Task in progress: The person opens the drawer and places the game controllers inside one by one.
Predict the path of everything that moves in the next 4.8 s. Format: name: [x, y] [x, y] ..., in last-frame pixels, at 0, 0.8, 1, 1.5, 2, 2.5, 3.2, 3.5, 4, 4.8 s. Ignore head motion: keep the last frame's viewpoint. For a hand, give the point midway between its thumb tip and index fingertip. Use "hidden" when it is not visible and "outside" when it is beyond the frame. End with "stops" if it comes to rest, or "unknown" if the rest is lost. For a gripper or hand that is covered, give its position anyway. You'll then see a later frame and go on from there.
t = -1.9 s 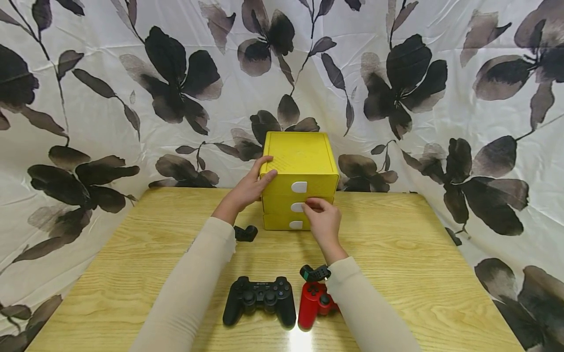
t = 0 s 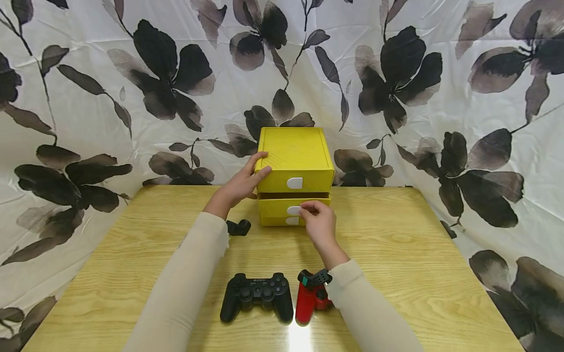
yellow drawer with white tab: [293, 209] [293, 214] [293, 215] [293, 219] [293, 222] stops
right hand: [291, 207] [290, 215] [291, 217] [291, 222] [291, 227] [291, 230] [292, 233] [288, 236] [272, 248] [249, 268]

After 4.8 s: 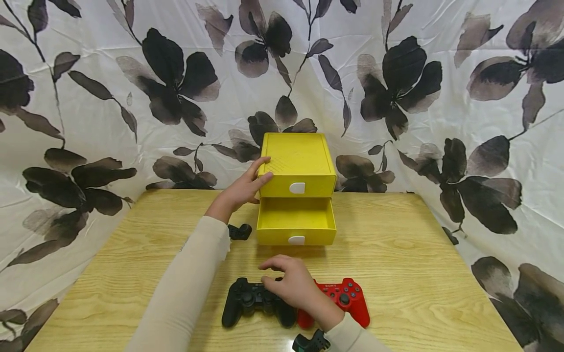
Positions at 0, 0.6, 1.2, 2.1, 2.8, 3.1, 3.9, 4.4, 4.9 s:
black game controller: [257, 298] [257, 298] [253, 298] [253, 298] [253, 296] [253, 295] [259, 281] [268, 266] [276, 248]
right hand: [252, 271] [242, 281] [239, 291] [246, 296] [243, 294] [240, 293] [248, 277] [257, 262] [264, 244]

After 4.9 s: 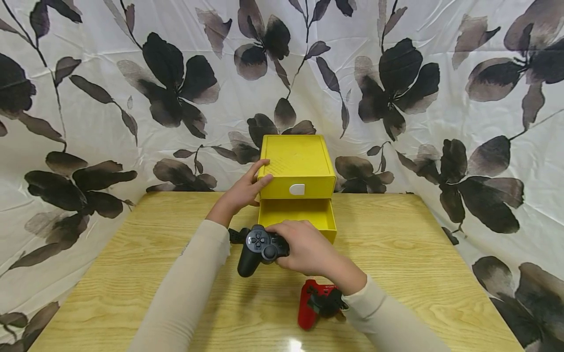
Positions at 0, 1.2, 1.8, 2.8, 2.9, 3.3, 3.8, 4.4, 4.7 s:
black game controller: [275, 248] [285, 209] [288, 203] [291, 211] [291, 211] [292, 212] stops
right hand: [263, 245] [275, 207] [280, 200] [281, 209] [282, 209] [283, 211] [283, 212] stops

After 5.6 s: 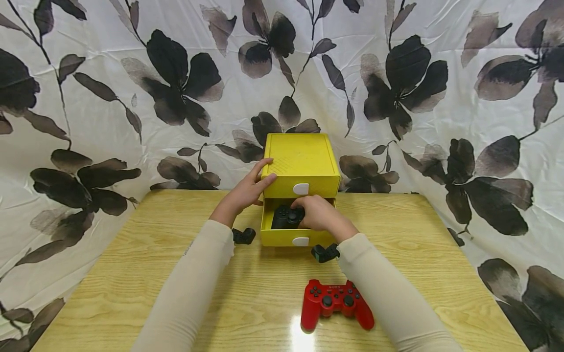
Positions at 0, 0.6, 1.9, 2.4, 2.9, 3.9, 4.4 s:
right hand: [287, 217] [287, 214] [293, 218] [297, 223] [301, 230] [297, 237] [297, 237]

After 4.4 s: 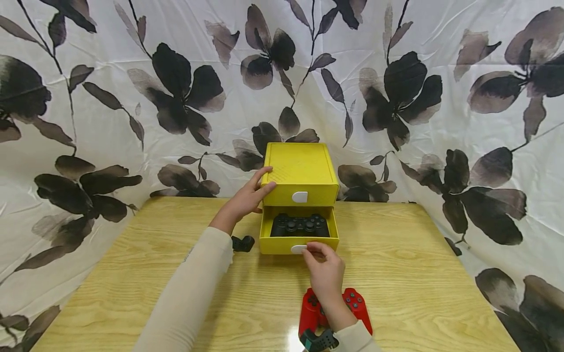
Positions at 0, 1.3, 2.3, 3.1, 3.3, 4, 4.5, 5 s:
yellow drawer with white tab: [298, 242] [297, 236] [297, 227] [297, 221] [297, 220] stops
right hand: [296, 245] [296, 238] [295, 227] [295, 220] [295, 218] stops

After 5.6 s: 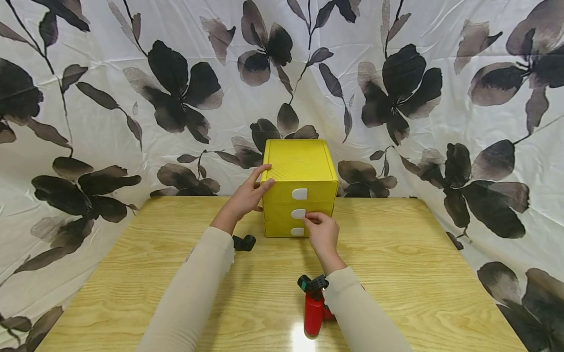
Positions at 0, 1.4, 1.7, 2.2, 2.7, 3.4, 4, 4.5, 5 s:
red game controller: [323, 311] [323, 311] [323, 311] [323, 311] [323, 311] [323, 311] [323, 311] [327, 320] [330, 324]
right hand: [295, 216] [290, 225] [288, 227] [289, 228] [289, 227] [290, 227] [291, 231] [292, 236] [292, 241]

